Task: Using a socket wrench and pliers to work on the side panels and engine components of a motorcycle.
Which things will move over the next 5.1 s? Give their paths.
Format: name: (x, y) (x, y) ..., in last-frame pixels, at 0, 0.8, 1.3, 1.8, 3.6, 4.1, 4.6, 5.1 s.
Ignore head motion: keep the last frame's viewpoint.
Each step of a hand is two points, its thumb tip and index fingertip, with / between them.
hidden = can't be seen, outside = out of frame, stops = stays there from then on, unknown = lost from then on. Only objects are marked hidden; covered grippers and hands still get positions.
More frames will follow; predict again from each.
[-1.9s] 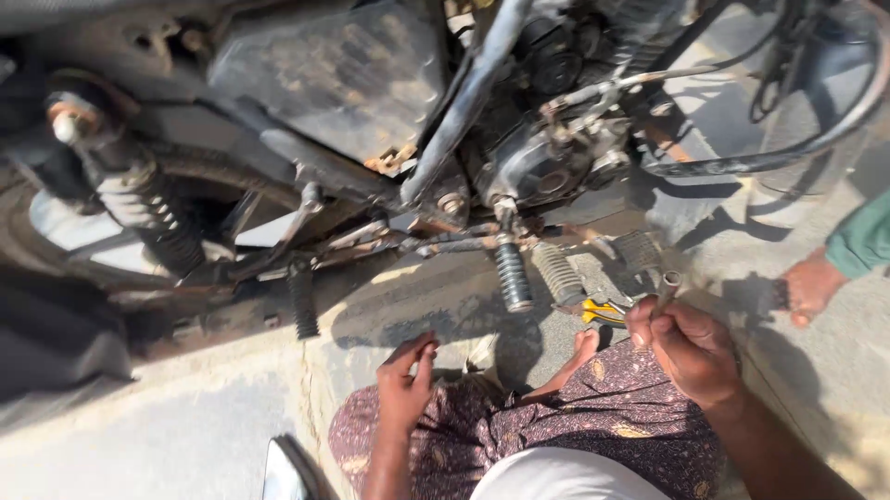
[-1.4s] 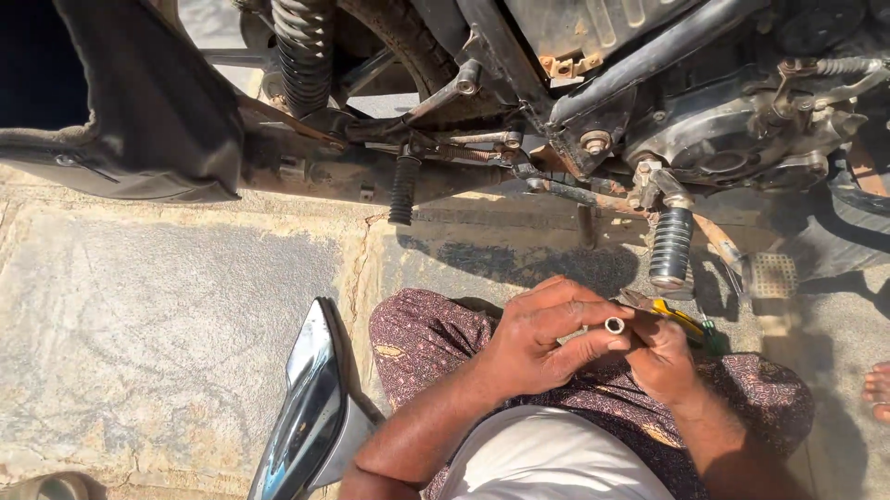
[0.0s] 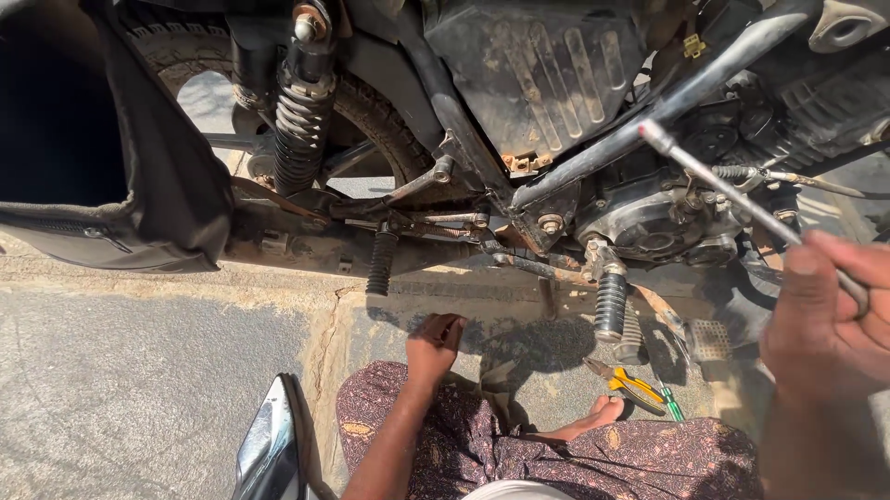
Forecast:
long L-shaped steel socket wrench: (751, 208) (670, 96) hidden hidden hidden (713, 431) (609, 441) (556, 420)
left hand: (458, 320)/(456, 318) (455, 366)/(446, 364) (456, 368)/(449, 366) (485, 344)/(485, 336) (481, 359)/(479, 362) (497, 367)/(495, 354) (575, 440)/(587, 421) (531, 418)/(536, 404)
right hand: (807, 263)/(814, 257) (669, 138)/(684, 132) unknown

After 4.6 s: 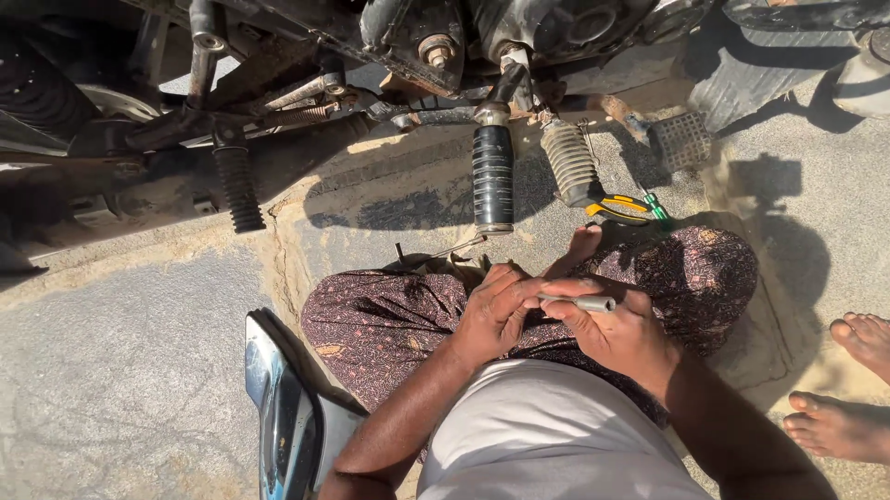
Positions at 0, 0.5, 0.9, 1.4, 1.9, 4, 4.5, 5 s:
long L-shaped steel socket wrench: (573, 300) (512, 295) (342, 208) outside outside hidden hidden hidden
thin L-shaped socket wrench with dark handle: (442, 253) (442, 253) (442, 253) (442, 253) (442, 253) (442, 253) (453, 221) (478, 242)
left hand: (541, 305)/(548, 284) (489, 298)/(491, 282) (336, 274)/(321, 245) outside outside unknown
right hand: (558, 307)/(555, 297) (499, 310)/(499, 294) (536, 213)/(542, 179) (529, 171)/(541, 147) (529, 166)/(539, 154) (516, 237)/(523, 233) (493, 239)/(487, 232) (469, 219)/(472, 205)

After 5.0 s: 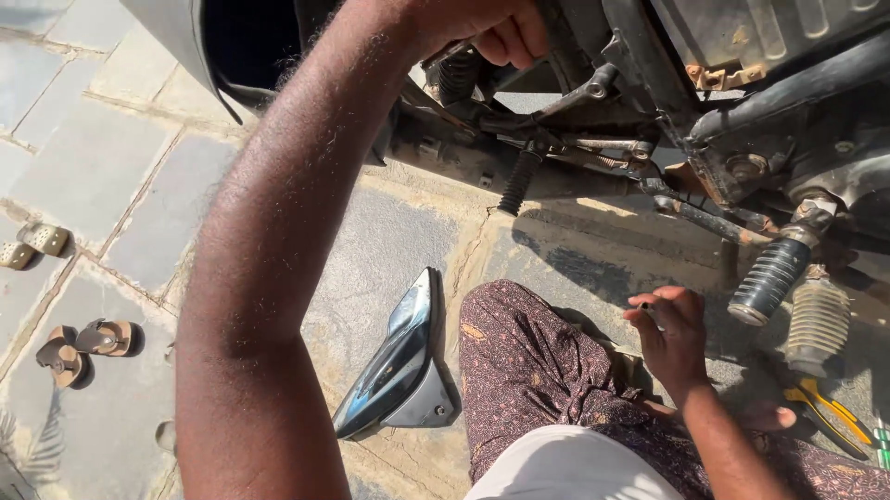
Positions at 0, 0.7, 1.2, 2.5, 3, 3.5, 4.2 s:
long L-shaped steel socket wrench: hidden outside outside (558, 0) (522, 40) outside outside
thin L-shaped socket wrench with dark handle: (642, 308) (378, 158) (404, 132) (477, 128) (388, 164) (397, 162) (379, 160)
left hand: (538, 12)/(540, 32) outside/(520, 21) outside/(529, 29) (549, 49)/(525, 47) (394, 181)/(372, 123) (363, 199)/(380, 155) (365, 183)/(379, 165)
right hand: (624, 310)/(634, 302) (398, 124)/(385, 97) (415, 122)/(413, 111) (478, 118)/(448, 134) (470, 115)/(433, 136) (471, 27)/(467, 40) (371, 92)/(415, 87)

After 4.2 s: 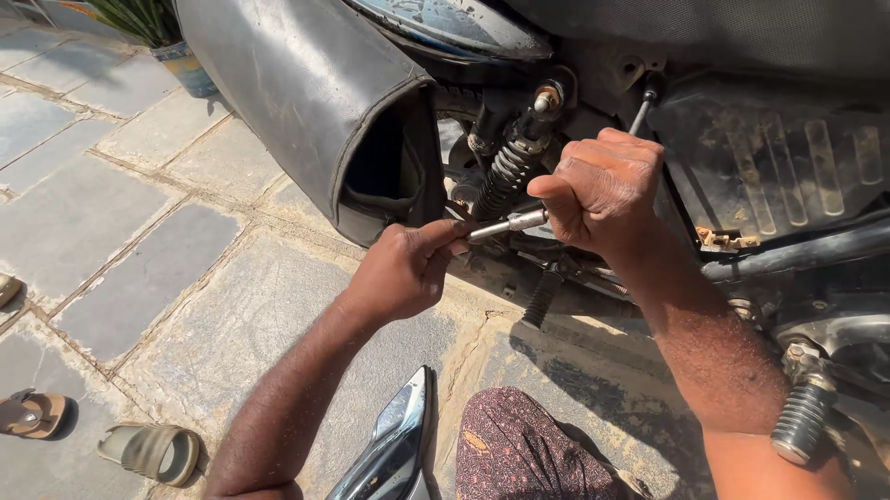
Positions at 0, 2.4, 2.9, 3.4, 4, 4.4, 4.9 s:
long L-shaped steel socket wrench: (633, 132) hidden hidden (654, 141) (645, 140) stops
thin L-shaped socket wrench with dark handle: (480, 233) hidden (500, 251) (488, 265) (484, 264) (484, 267) (477, 266)

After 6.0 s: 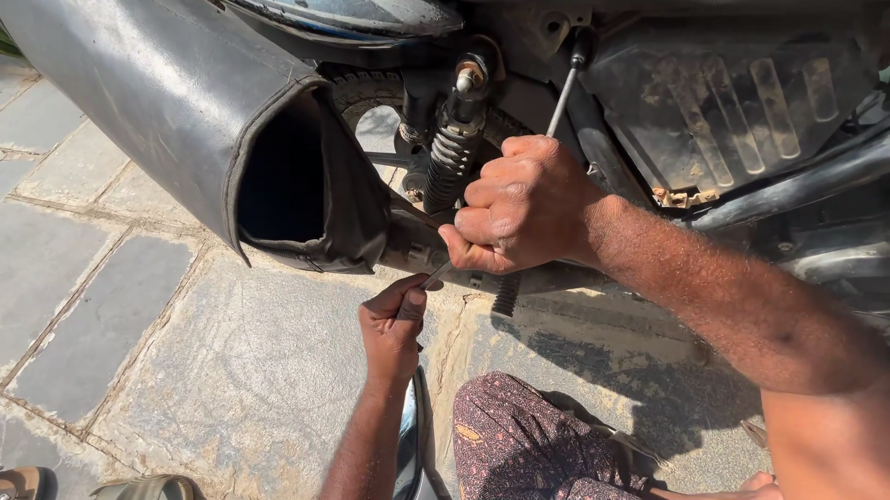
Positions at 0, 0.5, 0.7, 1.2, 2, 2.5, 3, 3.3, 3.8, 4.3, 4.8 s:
long L-shaped steel socket wrench: (553, 125) (545, 123) (559, 124) (560, 130) (557, 131) (597, 165) (620, 210) (630, 230) (644, 256) (646, 237) (661, 238)
thin L-shaped socket wrench with dark handle: (434, 279) (473, 285) (489, 296) (556, 313) (633, 362) (512, 392) (585, 422) (606, 385) hidden hidden hidden
left hand: (419, 289)/(431, 280) (466, 302)/(486, 319) (485, 311)/(503, 326) (552, 328)/(579, 348) (575, 309)/(636, 346) (531, 400)/(565, 387) (594, 431)/(597, 442) (606, 400)/(616, 400) (620, 303)/(621, 292) (603, 281)/(625, 260) (615, 271)/(643, 253)
right hand: (448, 226)/(508, 231) (455, 237)/(499, 230) (473, 242)/(519, 238) (525, 265)/(545, 259) (543, 220)/(508, 229) (537, 282)/(537, 266) (574, 409)/(568, 387) (621, 396)/(626, 373) (589, 434)/(594, 419) (588, 433)/(591, 427) (593, 439)/(599, 441)

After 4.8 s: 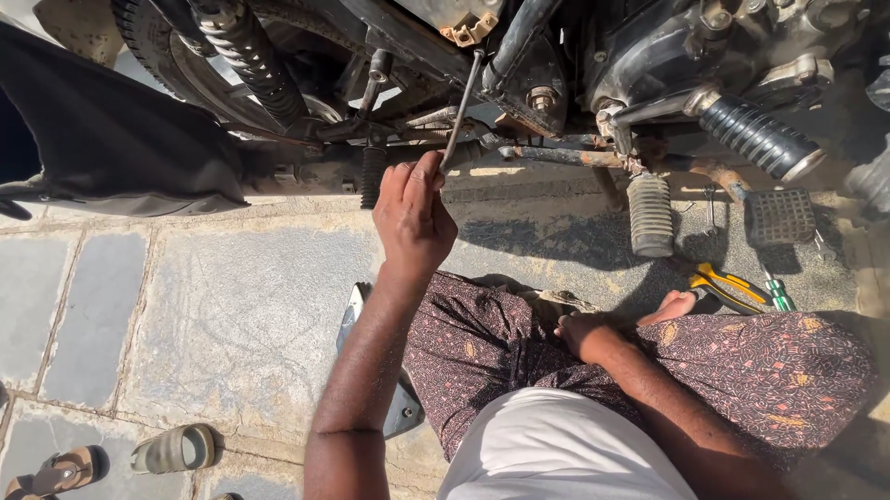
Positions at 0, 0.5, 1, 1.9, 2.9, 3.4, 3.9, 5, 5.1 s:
long L-shaped steel socket wrench: (458, 128) (473, 126) (459, 115) (461, 120) (461, 125) (465, 120) (475, 85) (476, 115) (476, 114)
thin L-shaped socket wrench with dark handle: hidden hidden (372, 218) hidden hidden (381, 236) (360, 191) (368, 242) (373, 255)
left hand: (431, 178)/(437, 152) (475, 172)/(462, 190) (465, 150)/(439, 177) (454, 160)/(441, 188) (458, 158)/(444, 183) (463, 154)/(441, 181) (477, 116)/(444, 141) (478, 151)/(451, 184) (481, 150)/(456, 189)

